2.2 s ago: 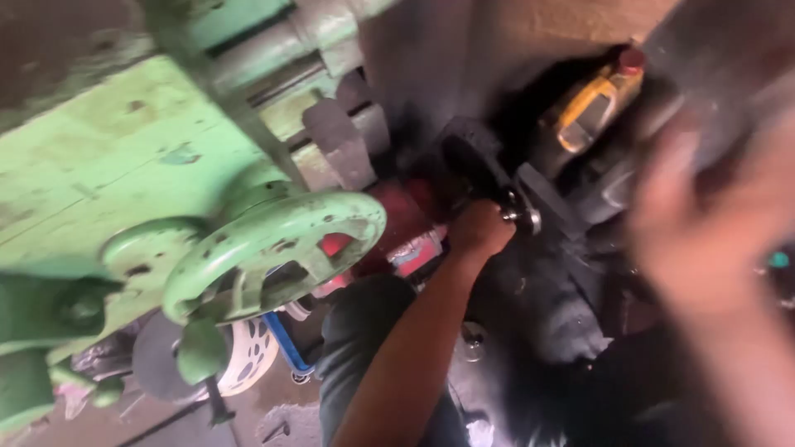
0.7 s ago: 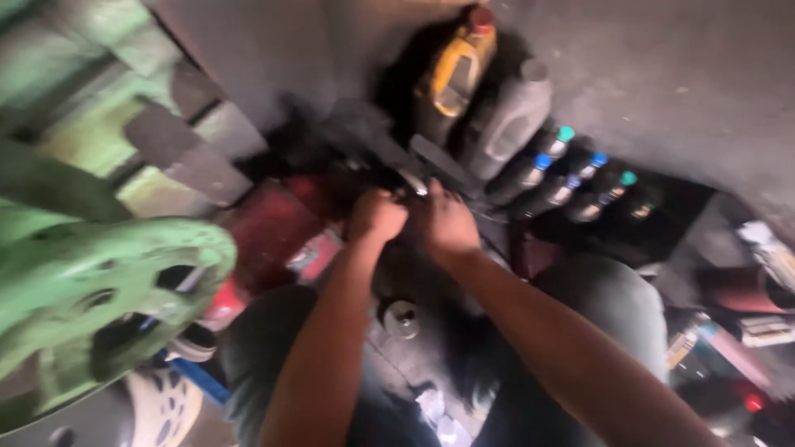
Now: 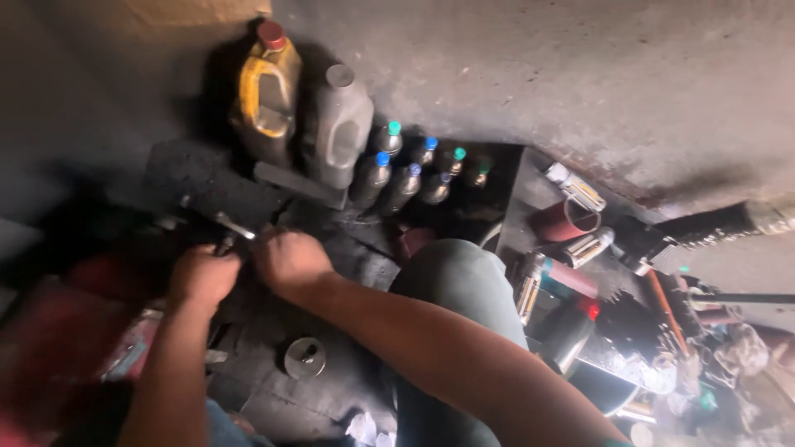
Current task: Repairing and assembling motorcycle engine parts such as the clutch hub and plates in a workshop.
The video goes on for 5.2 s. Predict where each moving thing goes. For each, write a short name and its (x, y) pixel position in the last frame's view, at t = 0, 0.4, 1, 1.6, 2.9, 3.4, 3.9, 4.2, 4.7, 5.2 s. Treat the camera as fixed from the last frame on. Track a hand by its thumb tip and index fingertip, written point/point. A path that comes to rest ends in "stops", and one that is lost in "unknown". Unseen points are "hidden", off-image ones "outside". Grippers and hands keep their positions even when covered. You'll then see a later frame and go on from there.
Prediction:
steel shaft with round disc: (235, 228) (233, 231) (240, 227) (251, 223) (248, 221) (241, 226) (251, 227) (248, 225) (249, 223) (257, 233)
left hand: (235, 254)/(223, 260) (240, 238)/(230, 253) (249, 245)/(235, 254) (252, 240)/(245, 247) (253, 238)/(250, 238) (243, 249)/(233, 249) (247, 252)/(238, 247) (241, 251)/(237, 249) (237, 252)/(236, 247) (253, 248)/(241, 246)
right hand: (259, 254)/(264, 231) (225, 231)/(255, 224) (244, 233)/(254, 209) (272, 241)/(279, 214) (265, 241)/(275, 218) (266, 248)/(274, 224) (268, 250)/(281, 233) (271, 253)/(279, 228) (263, 245)/(277, 238) (249, 226)/(271, 222)

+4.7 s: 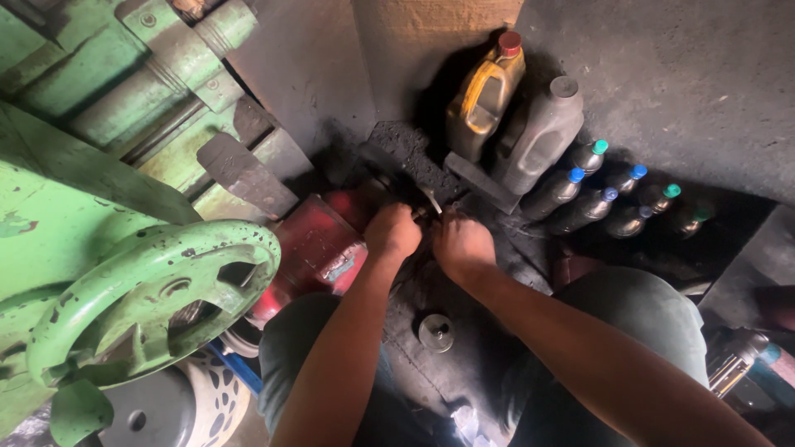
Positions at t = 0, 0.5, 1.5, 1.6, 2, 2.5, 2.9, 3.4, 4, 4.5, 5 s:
steel shaft with round disc: (429, 201) (433, 211) (442, 203) (445, 199) (444, 197) (441, 194) stops
left hand: (410, 222)/(408, 218) (422, 223)/(412, 219) (437, 209)/(424, 211) (438, 212)/(425, 208) (438, 211)/(426, 207) (436, 209)/(423, 207) stops
right hand: (437, 223)/(447, 221) (435, 203)/(449, 206) (439, 202)/(464, 186) (444, 217)/(472, 194) (451, 220)/(468, 195) (449, 212)/(464, 189) (449, 210)/(466, 188) (448, 212)/(463, 188) (448, 212)/(460, 190) stops

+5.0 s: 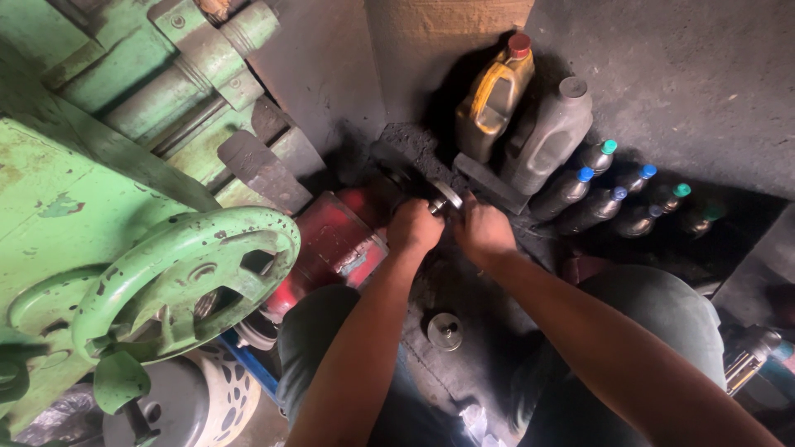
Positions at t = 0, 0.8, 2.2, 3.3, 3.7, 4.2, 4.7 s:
steel shaft with round disc: (445, 196) (442, 194) (451, 193) (448, 193) (445, 207) (445, 208) (445, 177)
left hand: (440, 216)/(428, 213) (435, 212)/(426, 212) (445, 209)/(433, 210) (435, 200)/(427, 215) (416, 200)/(420, 219) (420, 215)/(419, 221) (435, 189)/(432, 205)
right hand: (454, 215)/(467, 197) (433, 190)/(454, 188) (453, 209)/(475, 188) (451, 211)/(461, 209) (441, 226)/(452, 225) (437, 222)/(455, 209) (450, 197)/(456, 188)

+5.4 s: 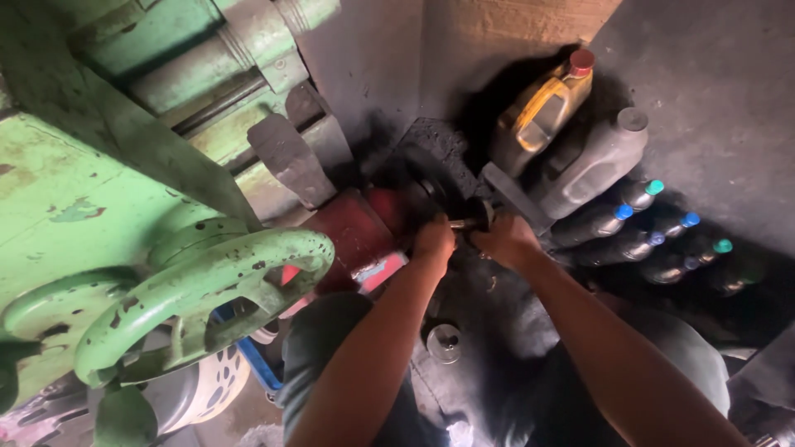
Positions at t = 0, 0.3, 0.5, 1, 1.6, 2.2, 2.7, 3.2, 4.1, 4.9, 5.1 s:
steel shaft with round disc: (478, 217) (480, 219) (497, 210) (480, 217) (476, 220) (499, 202) (481, 211) (497, 186) (481, 212) (471, 201) (469, 206)
left hand: (450, 237)/(442, 227) (451, 221)/(450, 238) (487, 219)/(467, 232) (450, 212)/(451, 226) (446, 230)/(443, 231) (478, 215)/(473, 210) (454, 220)/(451, 220) (481, 197)/(472, 205) (472, 216)/(461, 229) (443, 211)/(439, 210) (439, 210)/(435, 213)
right hand: (470, 236)/(485, 244) (474, 240)/(481, 239) (493, 235)/(501, 231) (473, 238)/(486, 237) (470, 244)/(469, 236) (493, 224)/(495, 223) (480, 232)/(487, 237) (497, 218)/(497, 197) (487, 235)/(488, 217) (462, 222)/(480, 219) (462, 224)/(479, 223)

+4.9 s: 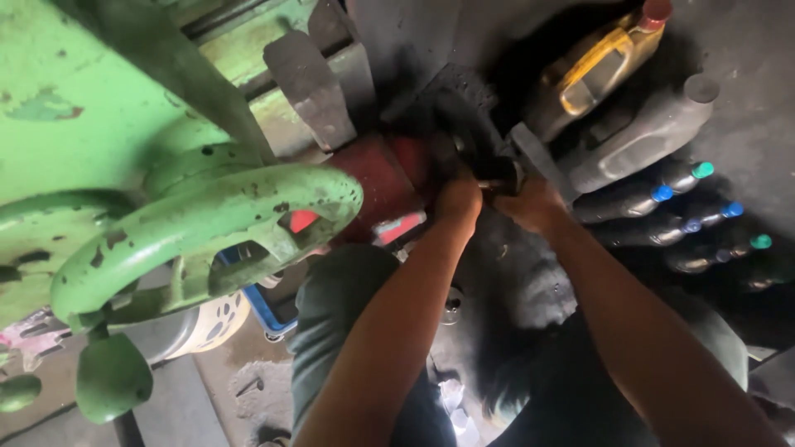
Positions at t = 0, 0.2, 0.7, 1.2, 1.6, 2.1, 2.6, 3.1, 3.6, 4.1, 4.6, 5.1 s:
steel shaft with round disc: (503, 179) (500, 185) (494, 200) (522, 160) (542, 157) (510, 182) (525, 179) (523, 179) (515, 178) (504, 180) (484, 205) (519, 191)
left hand: (469, 187)/(464, 185) (465, 186)/(460, 188) (466, 193)/(461, 194) (491, 165)/(486, 167) (528, 173)/(520, 173) (474, 185)/(471, 196) (504, 184)/(493, 198) (492, 179)/(489, 171) (486, 186)/(482, 185) (478, 178)/(476, 199) (456, 203)/(446, 192) (502, 192)/(492, 209)
right hand: (495, 202)/(513, 200) (494, 204)/(511, 204) (490, 204)/(501, 214) (512, 197)/(521, 192) (552, 180)/(559, 169) (512, 204)/(525, 198) (530, 203)/(535, 196) (516, 207)/(523, 208) (514, 201)/(527, 203) (495, 208)/(497, 200) (480, 223)/(490, 224) (525, 217)/(531, 198)

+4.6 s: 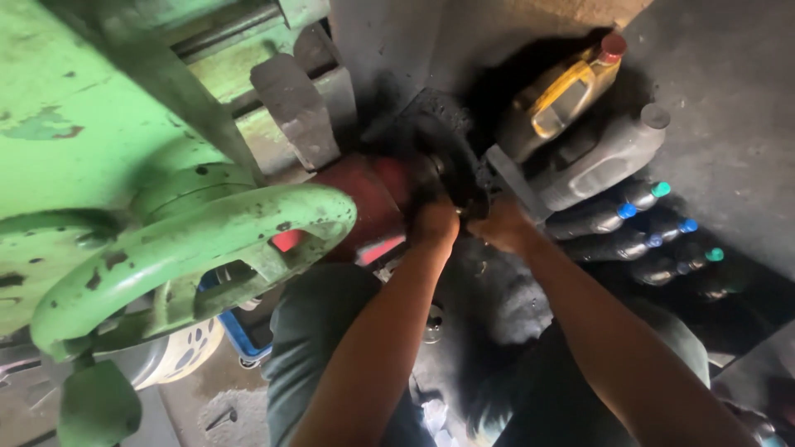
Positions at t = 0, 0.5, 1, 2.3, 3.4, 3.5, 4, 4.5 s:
steel shaft with round disc: (476, 209) (512, 193) (488, 206) (522, 198) (537, 197) (515, 200) (492, 211) (538, 189)
left hand: (447, 207)/(438, 197) (497, 193)/(486, 210) (454, 207)/(452, 209) (499, 187)/(496, 207) (504, 193)/(502, 214) (491, 206)/(486, 205) (458, 231)/(452, 207) (530, 203)/(508, 220)
right hand: (473, 226)/(482, 227) (519, 217)/(522, 201) (483, 226)/(492, 211) (512, 232)/(525, 227) (525, 224)/(530, 193) (508, 227)/(519, 219) (490, 230)/(490, 224) (542, 219)/(543, 201)

